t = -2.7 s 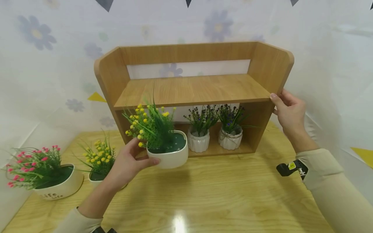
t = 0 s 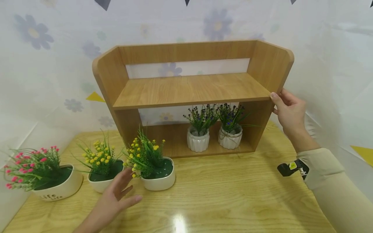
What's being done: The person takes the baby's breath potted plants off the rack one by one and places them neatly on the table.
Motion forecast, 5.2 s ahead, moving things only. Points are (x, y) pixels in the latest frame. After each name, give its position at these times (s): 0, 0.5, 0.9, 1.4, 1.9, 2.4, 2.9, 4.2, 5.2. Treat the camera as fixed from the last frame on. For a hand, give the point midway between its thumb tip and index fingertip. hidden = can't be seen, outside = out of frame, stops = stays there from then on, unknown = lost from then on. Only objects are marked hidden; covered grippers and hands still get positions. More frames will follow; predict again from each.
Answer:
left hand: (138, 180) (125, 183) (113, 179) (114, 159) (107, 128) (105, 105) (116, 89) (120, 93) (118, 92)
right hand: (274, 90) (274, 90) (274, 90) (274, 90) (274, 90) (274, 90) (274, 91) (276, 97) (236, 138)

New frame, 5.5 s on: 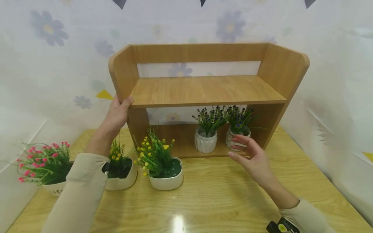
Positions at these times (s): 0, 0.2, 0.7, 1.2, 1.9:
right hand: (234, 145) (228, 146) (218, 144) (213, 140) (211, 135)

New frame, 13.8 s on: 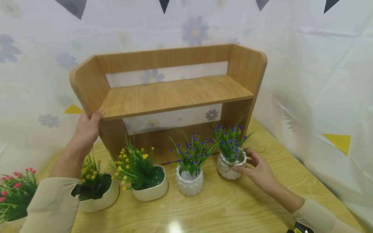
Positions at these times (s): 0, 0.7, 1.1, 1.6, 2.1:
purple flowers in white pot with twine: (231, 155) (238, 160) stops
right hand: (238, 159) (245, 163) (245, 164) stops

